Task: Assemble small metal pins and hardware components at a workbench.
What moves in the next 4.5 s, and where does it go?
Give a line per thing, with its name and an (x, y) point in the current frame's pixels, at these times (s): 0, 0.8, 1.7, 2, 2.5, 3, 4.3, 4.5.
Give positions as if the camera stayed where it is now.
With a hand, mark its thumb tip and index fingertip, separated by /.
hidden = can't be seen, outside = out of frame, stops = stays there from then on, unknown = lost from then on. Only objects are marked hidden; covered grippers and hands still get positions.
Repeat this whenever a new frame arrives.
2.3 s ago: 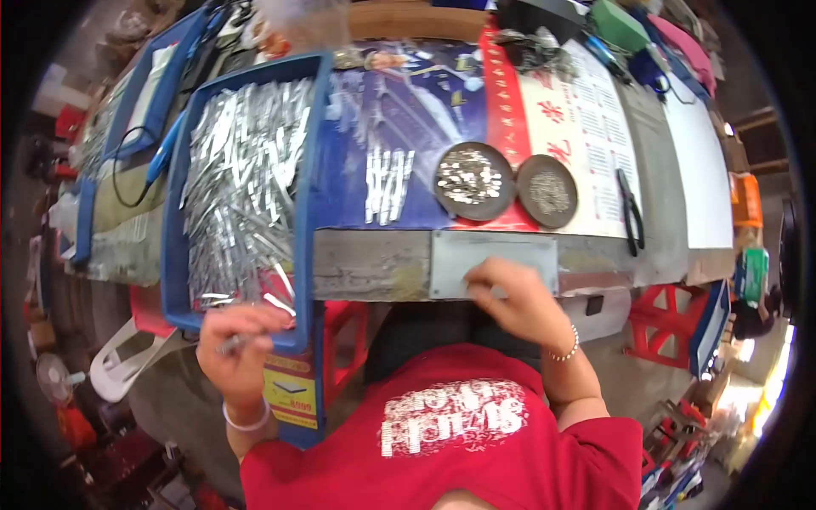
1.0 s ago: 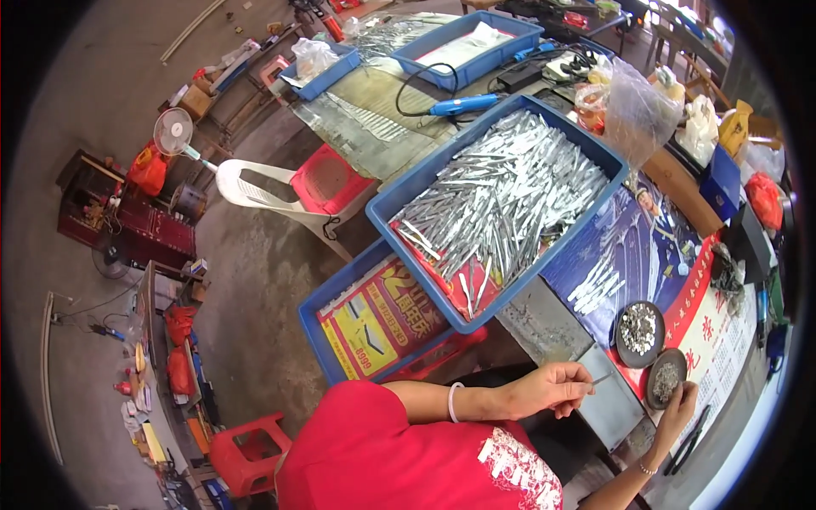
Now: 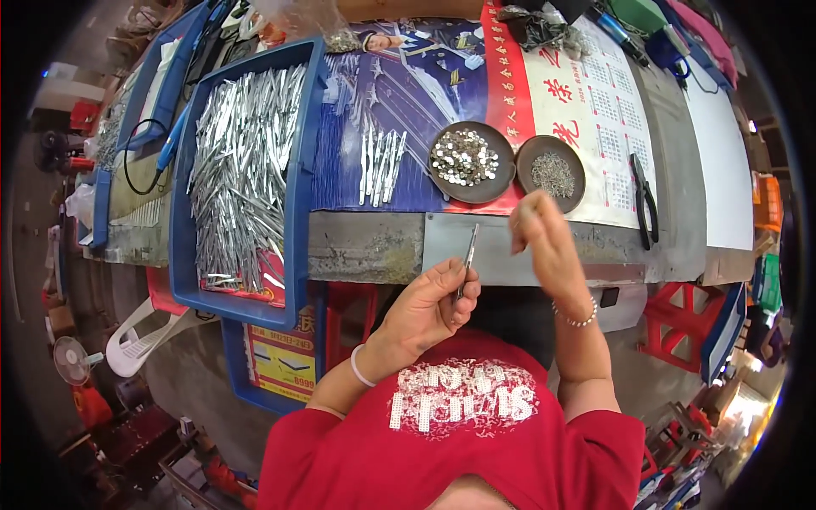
metal tweezers: (467, 260) (473, 257) (475, 253) (473, 255) (471, 254) (470, 257) (452, 287) (447, 278)
left hand: (454, 265)/(471, 272) (459, 263)/(474, 269) (462, 258)/(476, 267) (459, 260)/(475, 267) (457, 260)/(471, 266) (457, 264)/(463, 271) (449, 294)/(463, 284) (442, 287)/(454, 280)
right hand: (524, 211)/(522, 223) (568, 167)/(563, 172) (546, 199)/(543, 187) (506, 233)/(506, 232) (490, 240)/(487, 246) (479, 244)/(485, 252) (491, 208)/(489, 191) (491, 203)/(487, 183)

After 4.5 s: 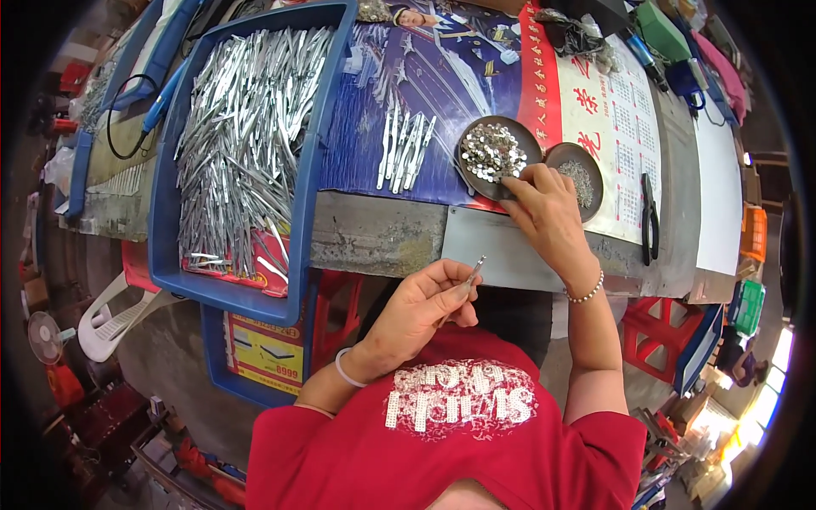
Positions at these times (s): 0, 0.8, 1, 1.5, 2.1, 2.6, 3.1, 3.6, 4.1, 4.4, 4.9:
metal tweezers: (469, 279) (476, 265) (477, 268) (478, 267) (484, 268) (491, 272) (489, 280) (485, 288) (476, 277) (473, 274) (479, 304)
left hand: (464, 288)/(475, 282) (470, 273)/(479, 261) (471, 279)/(480, 263) (474, 282)/(480, 260) (481, 283)/(486, 266) (483, 289)/(493, 272) (483, 299)/(482, 286) (477, 304)/(480, 288) (469, 303)/(469, 293) (464, 298)/(464, 286) (469, 304)/(480, 297)
right hand: (514, 204)/(513, 183) (483, 279)/(491, 272) (483, 279)/(493, 276) (483, 269)/(491, 257) (481, 266)/(487, 272) (507, 246)/(516, 245) (496, 263)/(523, 232) (496, 268)/(490, 287) (465, 281)/(483, 282) (466, 278)/(479, 282) (504, 267)/(500, 287)

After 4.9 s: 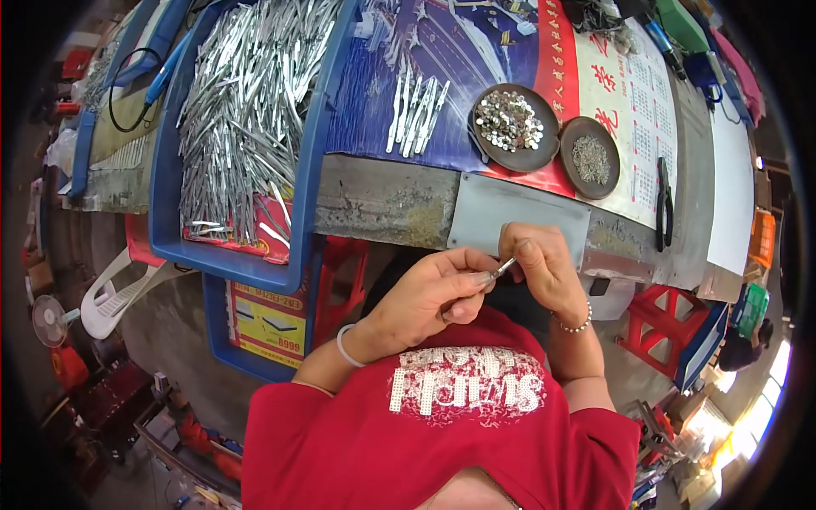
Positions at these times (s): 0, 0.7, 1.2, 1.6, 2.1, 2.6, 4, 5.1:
metal tweezers: (492, 275) (395, 107) hidden hidden hidden hidden hidden hidden
metal tweezers: hidden hidden hidden hidden hidden hidden (505, 228) (512, 262)
left hand: (481, 275)/(493, 269) (397, 118)/(393, 103) (320, 256)/(324, 232) unknown
right hand: (520, 237)/(514, 260) (494, 239)/(491, 241) (453, 282)/(455, 274) (406, 315)/(409, 305) (409, 320)/(412, 306) (418, 320)/(421, 304) (595, 191)/(595, 190) (515, 264)/(521, 252)

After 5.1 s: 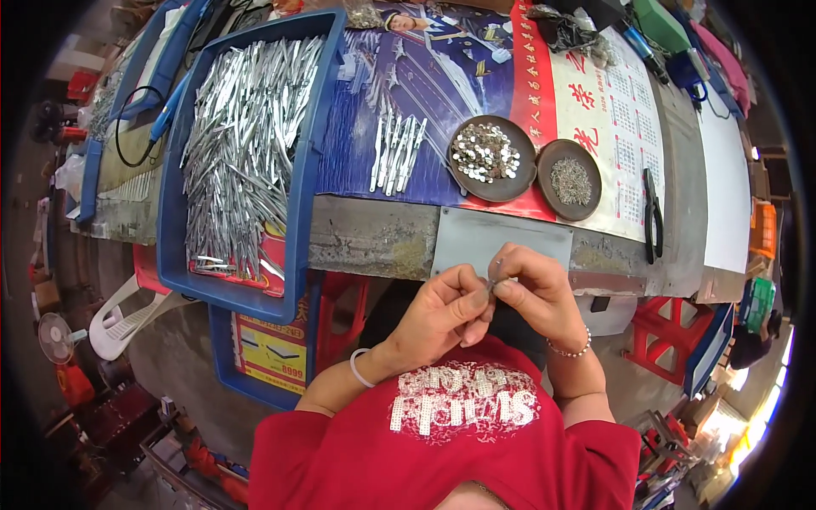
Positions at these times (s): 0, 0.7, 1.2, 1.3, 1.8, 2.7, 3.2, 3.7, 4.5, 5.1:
metal tweezers: (488, 291) (486, 282) (486, 277) (485, 275) (492, 290) (462, 264) (470, 258) (476, 271) (484, 280) (484, 275)
left hand: (479, 290)/(475, 302) (477, 286)/(473, 297) (474, 281)/(476, 293) (472, 279)/(473, 293) (486, 299)/(484, 307) (455, 273)/(465, 262) (460, 271)/(471, 251) (469, 287)/(477, 260) (471, 300)/(476, 276) (474, 298)/(473, 277)
right hand: (492, 293)/(497, 281) (494, 283)/(500, 280) (499, 282)/(500, 278) (496, 280)/(499, 277) (495, 293)/(489, 288) (502, 209)/(499, 195) (470, 274)/(478, 267) (477, 271)/(489, 265) (476, 276)/(487, 282) (498, 244)/(550, 202)

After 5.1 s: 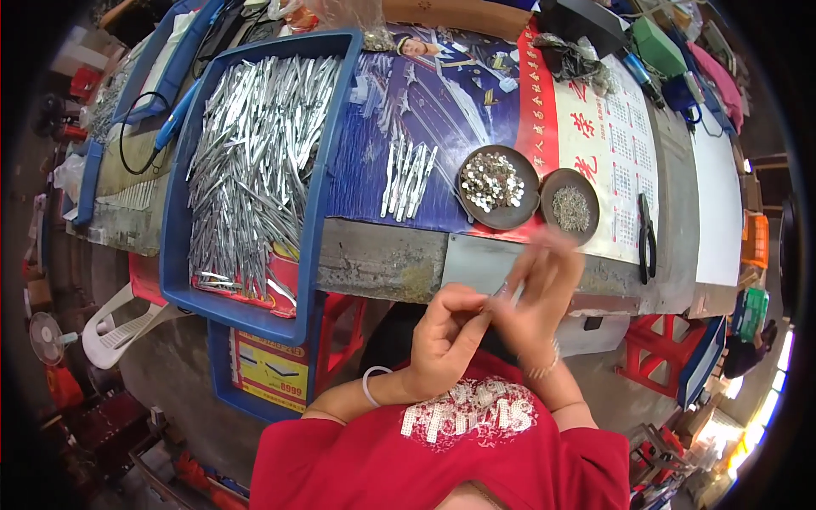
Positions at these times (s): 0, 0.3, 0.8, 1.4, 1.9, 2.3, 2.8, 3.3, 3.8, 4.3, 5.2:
metal tweezers: (493, 298) (482, 299) (481, 303) (480, 305) (480, 314) (415, 220) hidden hidden hidden hidden hidden
metal tweezers: hidden hidden hidden hidden hidden hidden hidden hidden hidden (410, 322) (507, 293)
left hand: (484, 320)/(483, 300) (476, 320)/(475, 307) (471, 323)/(474, 306) (466, 316)/(469, 305) (468, 321)/(482, 315) (414, 231)/(414, 223) (384, 238)/(379, 223) (295, 237)/(304, 227) (277, 231)/(277, 228) (398, 338)/(397, 328) (496, 293)/(507, 303)
right hand: (506, 268)/(555, 229) (476, 315)/(533, 250) (471, 296)/(483, 304) (489, 279)/(488, 311) (485, 295)/(499, 307) (512, 259)/(491, 271) (468, 303)/(471, 310) (425, 347)/(427, 340) (425, 356)/(427, 345) (447, 317)/(441, 322) (566, 245)/(556, 249)

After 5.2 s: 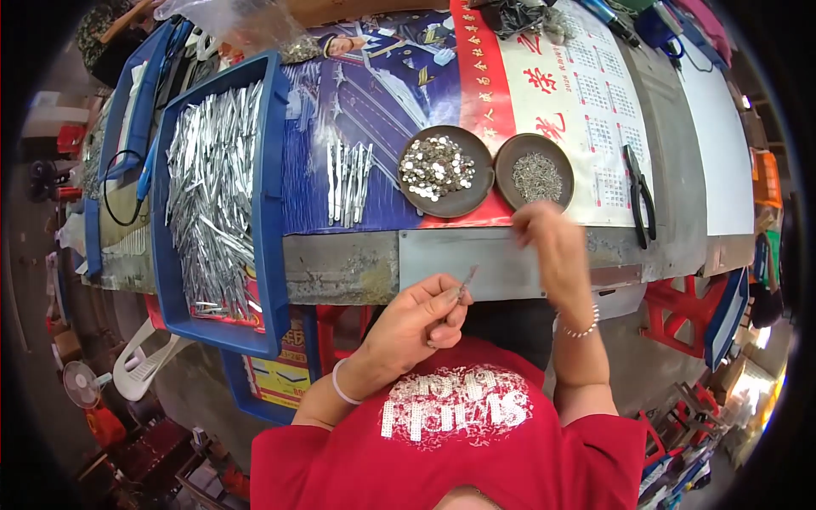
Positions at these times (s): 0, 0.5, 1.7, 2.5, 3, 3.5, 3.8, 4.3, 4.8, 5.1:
metal tweezers: (463, 288) (440, 280) (446, 285) (454, 299) (463, 326) (450, 309) (444, 305) (446, 313) (442, 302) (443, 305)
left hand: (450, 290)/(464, 299) (432, 279)/(446, 282) (436, 282)/(443, 289) (442, 300)/(441, 309) (454, 325)/(450, 334) (440, 313)/(443, 323) stops
right hand: (527, 225)/(519, 230) (552, 178)/(555, 173) (468, 278)/(470, 276) (461, 298)/(466, 293) (464, 330)/(470, 316) (455, 304)/(463, 303) (447, 303)/(452, 302) (447, 310)/(455, 307) (447, 300)/(451, 296) (444, 307)/(455, 299)

